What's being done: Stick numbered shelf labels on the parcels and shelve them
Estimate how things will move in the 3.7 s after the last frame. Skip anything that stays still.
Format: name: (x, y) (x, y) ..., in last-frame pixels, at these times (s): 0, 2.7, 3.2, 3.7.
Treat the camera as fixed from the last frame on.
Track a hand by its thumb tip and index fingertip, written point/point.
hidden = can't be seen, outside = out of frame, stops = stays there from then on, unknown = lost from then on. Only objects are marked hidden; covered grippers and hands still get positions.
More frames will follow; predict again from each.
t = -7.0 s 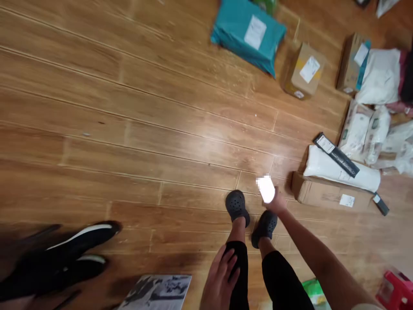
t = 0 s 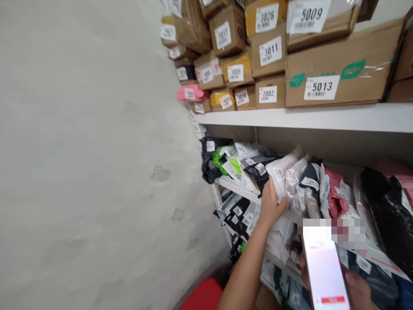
smartphone: (325, 268) hidden hidden (367, 282)
white mailer labeled 4017: (281, 173) (285, 172) (285, 173) (290, 170)
left hand: (282, 197)/(270, 176) (285, 191)/(282, 184) (290, 192)/(284, 185) (285, 189)/(282, 183)

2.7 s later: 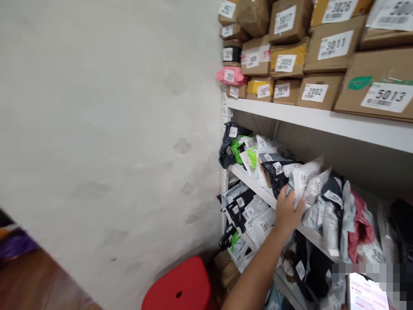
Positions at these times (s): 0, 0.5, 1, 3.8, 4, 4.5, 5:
smartphone: hidden hidden outside hidden (291, 192) (305, 201) (283, 214)
white mailer labeled 4017: (304, 178) (304, 178) (306, 176) (294, 171) stops
light gray mailer bag: (290, 175) (290, 175) hidden (280, 170) (280, 171) (282, 172) (284, 171)
left hand: (298, 197)/(295, 190) (303, 200)/(297, 191) (299, 196)/(296, 189) (277, 184)/(281, 178) (274, 187)/(279, 178) (277, 201)/(285, 185) (273, 199)/(288, 188)

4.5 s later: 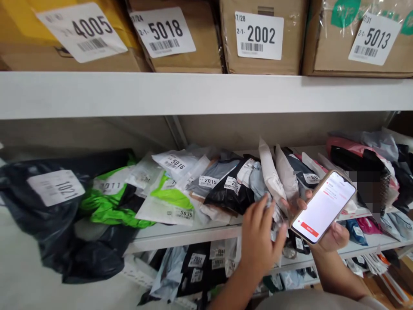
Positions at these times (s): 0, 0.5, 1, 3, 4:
smartphone: (323, 207) (310, 241) (295, 227) (298, 233) (290, 232)
light gray mailer bag: (259, 185) (262, 184) (251, 188) stops
black mailer bag with white labels: (232, 189) (232, 189) (249, 187) (238, 194) (242, 190)
gray mailer labeled 2015: (213, 177) (213, 177) (218, 184) (219, 178) (224, 175)
white mailer labeled 5016: (179, 164) (179, 164) (179, 164) (190, 179) (199, 167)
left hand: (276, 224)/(274, 199) (271, 227)/(282, 201) (249, 211)/(253, 194) (236, 214)/(203, 195) (205, 181)/(204, 184)
right hand: (336, 223)/(326, 187) (333, 276)/(295, 240) (306, 245)/(291, 211) (306, 239)/(290, 219) (299, 239)/(283, 221)

